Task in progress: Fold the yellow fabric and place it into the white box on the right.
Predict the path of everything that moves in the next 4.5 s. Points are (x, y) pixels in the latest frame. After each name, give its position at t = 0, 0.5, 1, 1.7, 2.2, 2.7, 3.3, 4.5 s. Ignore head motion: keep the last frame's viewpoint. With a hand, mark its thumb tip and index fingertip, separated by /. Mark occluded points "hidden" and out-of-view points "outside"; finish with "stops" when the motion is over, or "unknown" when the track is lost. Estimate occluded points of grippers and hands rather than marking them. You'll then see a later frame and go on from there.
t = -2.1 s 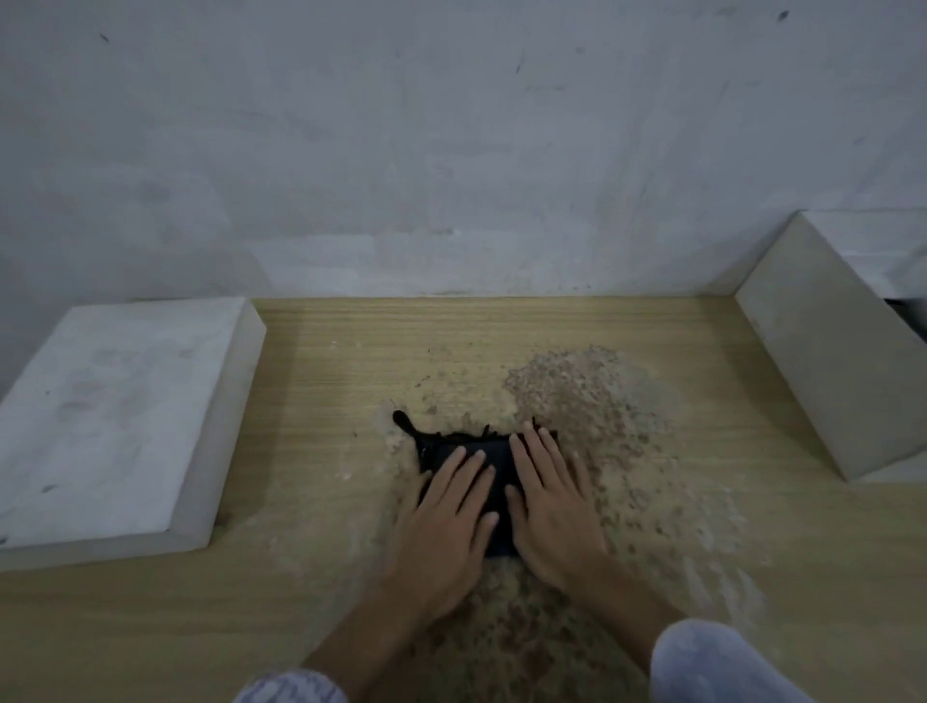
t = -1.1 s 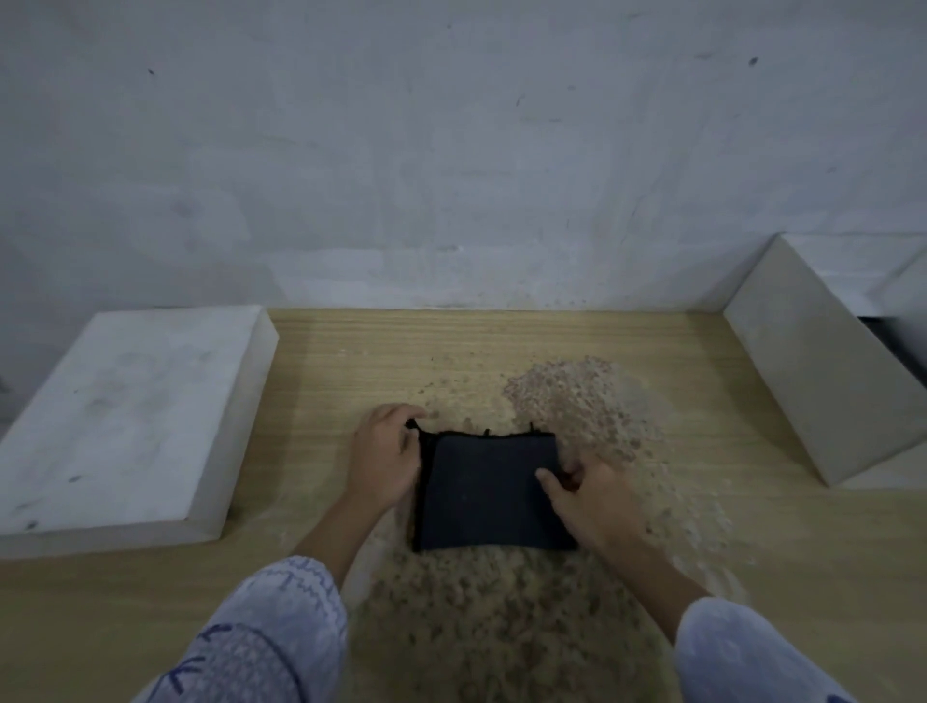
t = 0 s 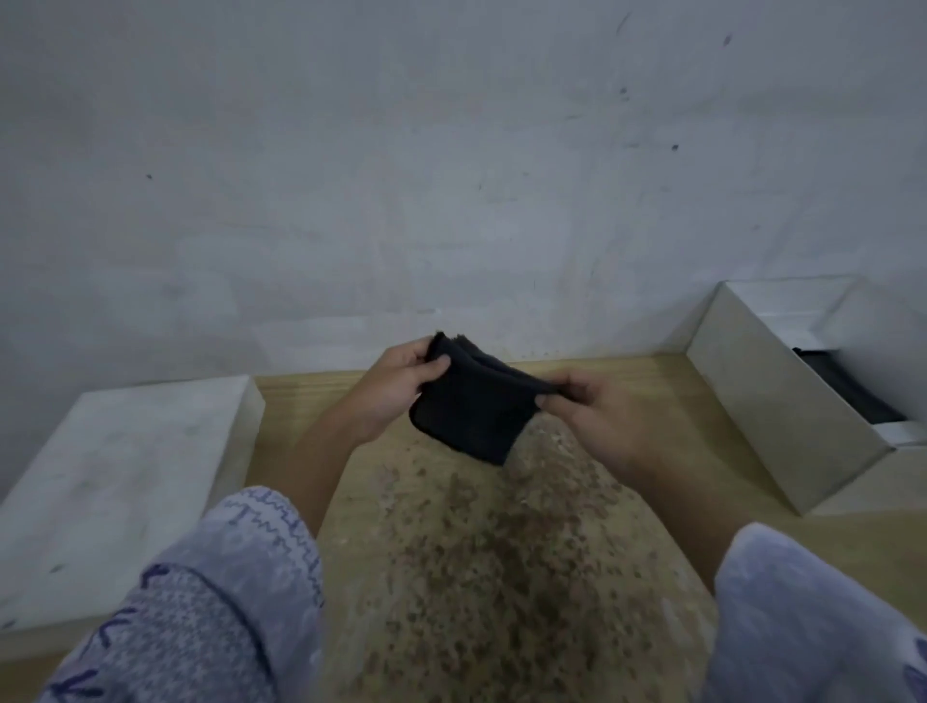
dark cloth with yellow inner side: (475, 401) (490, 555) (480, 536) (484, 531) (486, 524) (479, 525) (508, 503) outside
left hand: (449, 359)/(469, 350) (446, 599)/(481, 587) (433, 499)/(443, 530) (437, 507)/(431, 518) (437, 502)/(426, 492) (473, 542)/(459, 488) (434, 503)/(431, 501) (839, 322)/(812, 309)
right hand: (537, 399)/(529, 394) (556, 574)/(542, 582) (526, 485)/(527, 478) (528, 485)/(539, 468) (525, 478)/(536, 472) (479, 508)/(480, 481) (492, 497)/(501, 490) outside/(893, 321)

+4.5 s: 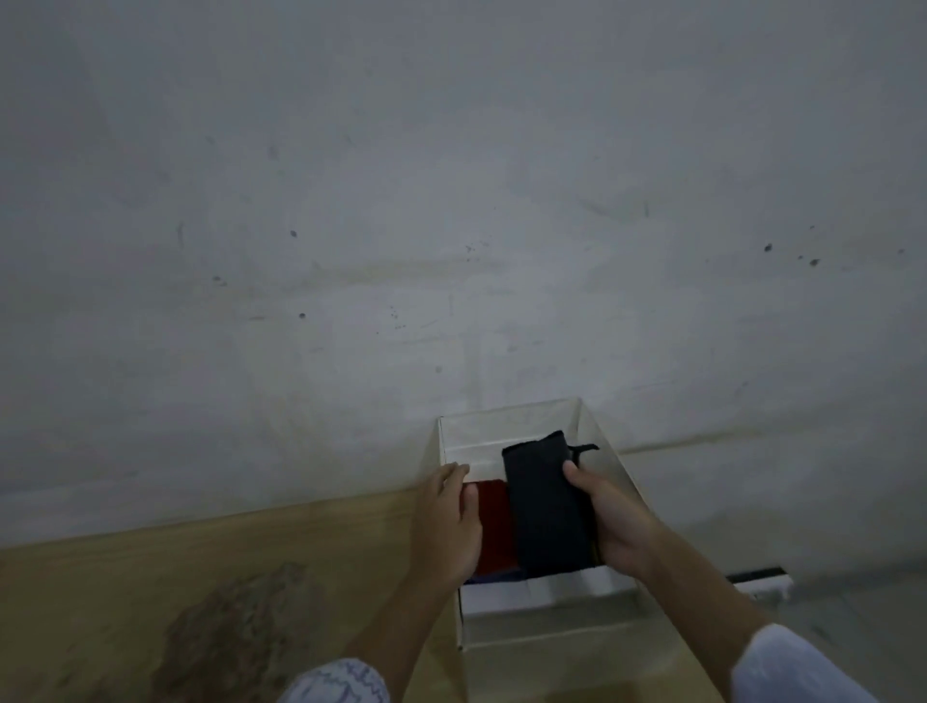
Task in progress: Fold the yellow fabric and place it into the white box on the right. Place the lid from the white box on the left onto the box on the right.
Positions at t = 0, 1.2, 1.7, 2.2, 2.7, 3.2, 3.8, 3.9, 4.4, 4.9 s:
dark cloth with yellow inner side: (550, 506) (556, 520) (555, 514) (551, 518) (553, 519) (526, 508) hidden hidden hidden hidden
left hand: (466, 480)/(465, 460) (469, 498)/(477, 481) (467, 500)/(478, 488) (468, 498)/(478, 486) (468, 501)/(479, 481) (264, 511)/(280, 482) outside outside outside outside
right hand: (559, 460)/(535, 470) (571, 507)/(573, 506) (522, 495)/(524, 462) (540, 517)/(560, 474) (540, 510)/(558, 467) (336, 482)/(326, 454) outside outside outside outside

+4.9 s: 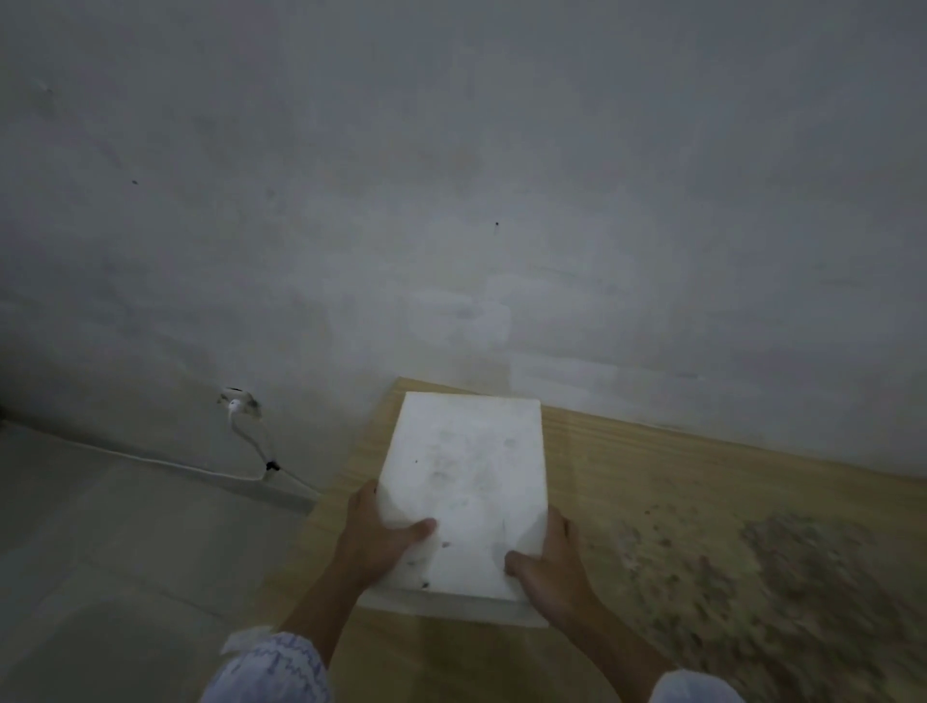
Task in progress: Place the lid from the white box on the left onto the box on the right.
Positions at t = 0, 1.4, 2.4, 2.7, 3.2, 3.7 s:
white box lid: (465, 496) outside outside outside outside outside
left hand: (439, 524)/(394, 501) outside outside outside outside outside
right hand: (507, 555)/(536, 502) outside outside outside outside outside

